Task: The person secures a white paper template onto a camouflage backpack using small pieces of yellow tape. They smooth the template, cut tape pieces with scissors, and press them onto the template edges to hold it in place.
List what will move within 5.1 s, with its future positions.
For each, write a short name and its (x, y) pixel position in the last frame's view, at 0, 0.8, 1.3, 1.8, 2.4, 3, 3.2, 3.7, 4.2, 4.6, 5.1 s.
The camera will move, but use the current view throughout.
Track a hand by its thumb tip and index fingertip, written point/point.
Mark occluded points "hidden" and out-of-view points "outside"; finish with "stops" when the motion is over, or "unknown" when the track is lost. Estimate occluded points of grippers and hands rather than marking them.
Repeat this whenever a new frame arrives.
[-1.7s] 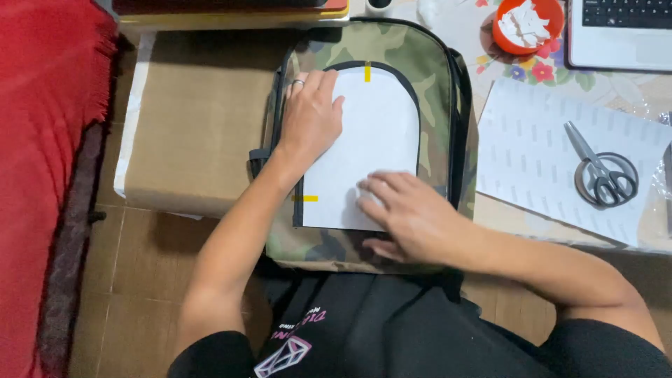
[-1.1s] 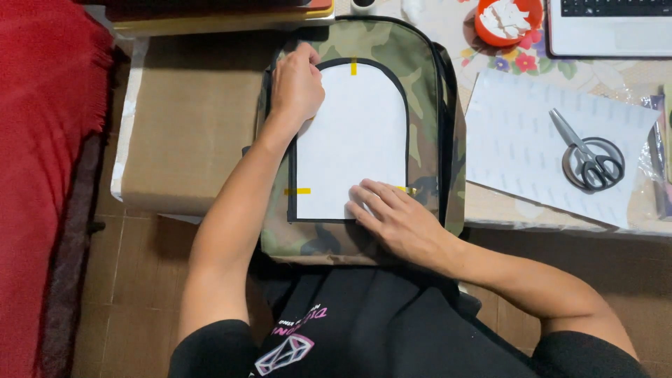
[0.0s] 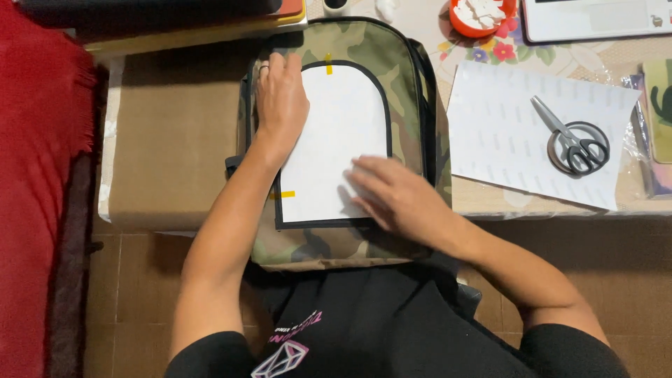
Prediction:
left hand: (289, 78)/(297, 67) (375, 118)/(381, 100) (374, 121)/(379, 100) (371, 120)/(378, 98) (371, 125)/(385, 100) (371, 127)/(385, 101) (369, 127)/(385, 101) (371, 130)/(393, 105) (362, 146)/(386, 133) (358, 191)/(368, 182) (362, 219)/(362, 199)
right hand: (355, 197)/(345, 175) (379, 156)/(382, 129) (397, 140)/(396, 129) (389, 139)/(380, 127) (393, 140)/(384, 134) (397, 143)/(382, 144) (403, 148)/(381, 150) (408, 161)/(381, 163) (404, 171)/(383, 179) (404, 186)/(388, 185) (388, 232)/(380, 216)

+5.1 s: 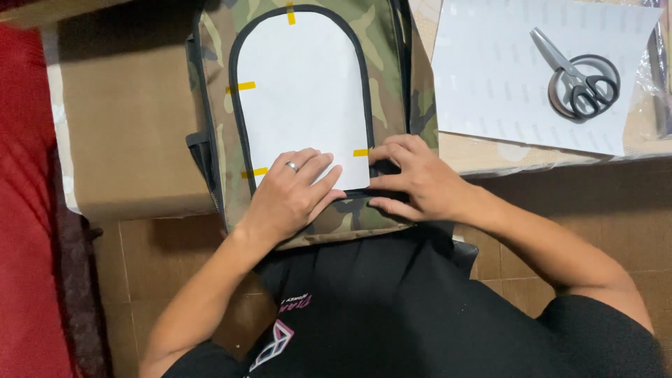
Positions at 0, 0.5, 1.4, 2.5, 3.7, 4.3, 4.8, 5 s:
left hand: (343, 191)/(342, 169) (336, 198)/(338, 188) (345, 190)/(342, 193) (345, 191)/(345, 188) (330, 50)/(292, 16) (310, 24)/(292, 15) (270, 30)/(288, 30) (291, 11)/(292, 17)
right hand: (372, 203)/(363, 186) (372, 196)/(367, 190) (377, 206)/(362, 195) (372, 196)/(358, 188) (358, 201)/(347, 198) stops

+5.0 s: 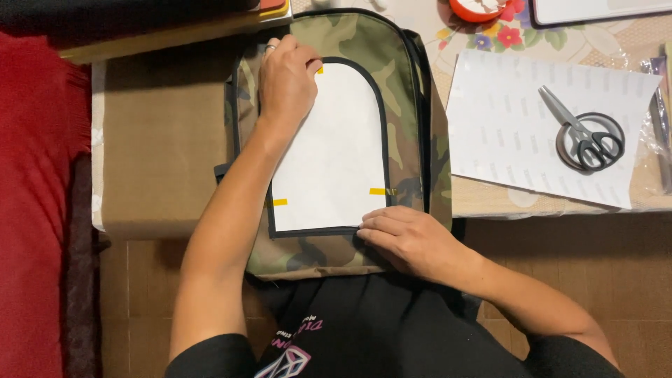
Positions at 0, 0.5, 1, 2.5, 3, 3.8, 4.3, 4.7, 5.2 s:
left hand: (317, 58)/(317, 62) (292, 63)/(308, 70) (291, 71)/(304, 83) (300, 63)/(310, 71) (361, 117)/(359, 99) (371, 173)/(367, 127) (379, 182)/(367, 127) (370, 175)/(357, 117) (342, 160)/(315, 113)
right hand: (373, 239)/(361, 233) (372, 239)/(361, 232) (357, 245)/(350, 218) (353, 243)/(350, 219) (356, 245)/(354, 219) (365, 246)/(382, 196) (364, 253)/(384, 191) (359, 261)/(388, 185) (366, 257)/(386, 185)

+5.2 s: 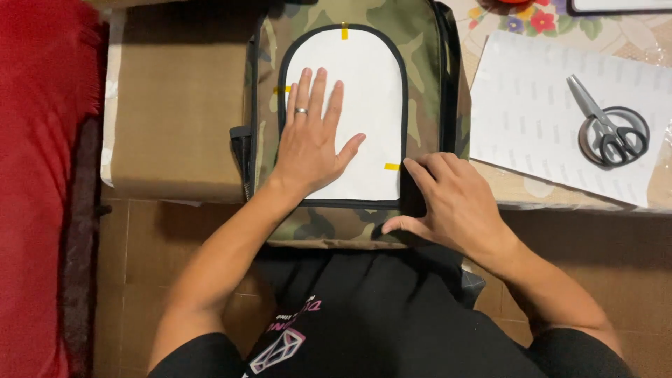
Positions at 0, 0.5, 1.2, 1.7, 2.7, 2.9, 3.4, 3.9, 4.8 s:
left hand: (364, 134)/(341, 82) (331, 124)/(305, 93) (302, 123)/(278, 92) (303, 123)/(278, 93) (341, 98)/(329, 67) (342, 94)/(332, 64) (350, 77)/(340, 47) (348, 75)/(341, 47) (356, 67)/(343, 36)
right hand: (379, 232)/(408, 161) (340, 167)/(342, 123) (310, 149)/(304, 93) (311, 144)/(307, 98) (338, 124)/(344, 53) (337, 123)/(344, 45) (349, 108)/(345, 38) (359, 94)/(349, 27) (352, 23)/(339, 25)

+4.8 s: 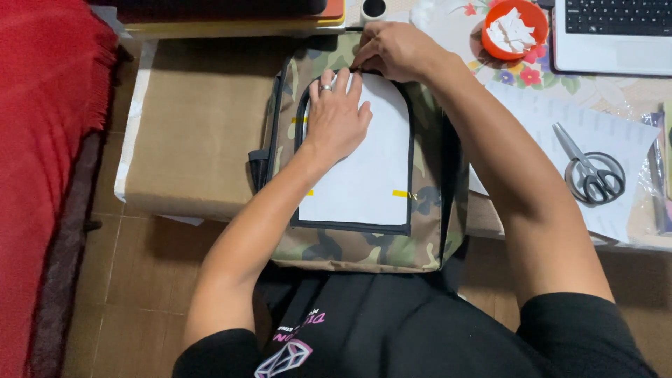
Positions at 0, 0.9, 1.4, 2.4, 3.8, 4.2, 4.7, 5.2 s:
left hand: (368, 103)/(357, 75) (367, 103)/(357, 79) (368, 104)/(357, 77) (369, 104)/(357, 76) (369, 103)/(357, 73) (365, 86)/(358, 81) (348, 67)/(357, 76) (341, 71)/(342, 88)
right hand: (365, 65)/(353, 66) (363, 64)/(354, 63) (362, 63)/(351, 60) (363, 58)/(354, 58) (360, 51)/(364, 47) (393, 100)/(396, 91) (379, 239)/(375, 213) (375, 244)/(375, 212)

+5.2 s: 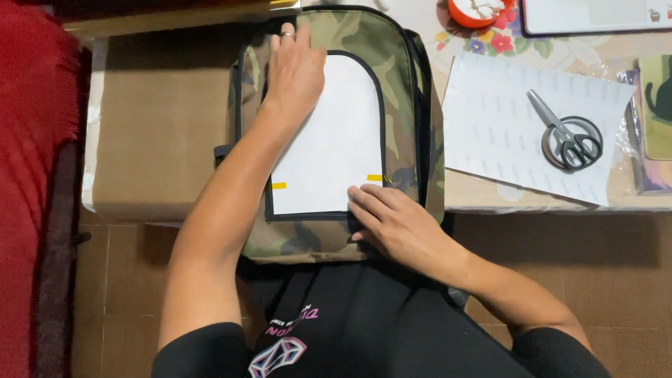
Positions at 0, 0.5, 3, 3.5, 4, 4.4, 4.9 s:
left hand: (305, 57)/(309, 75) (362, 96)/(359, 66) unknown
right hand: (353, 234)/(350, 202) (345, 178)/(364, 105) unknown

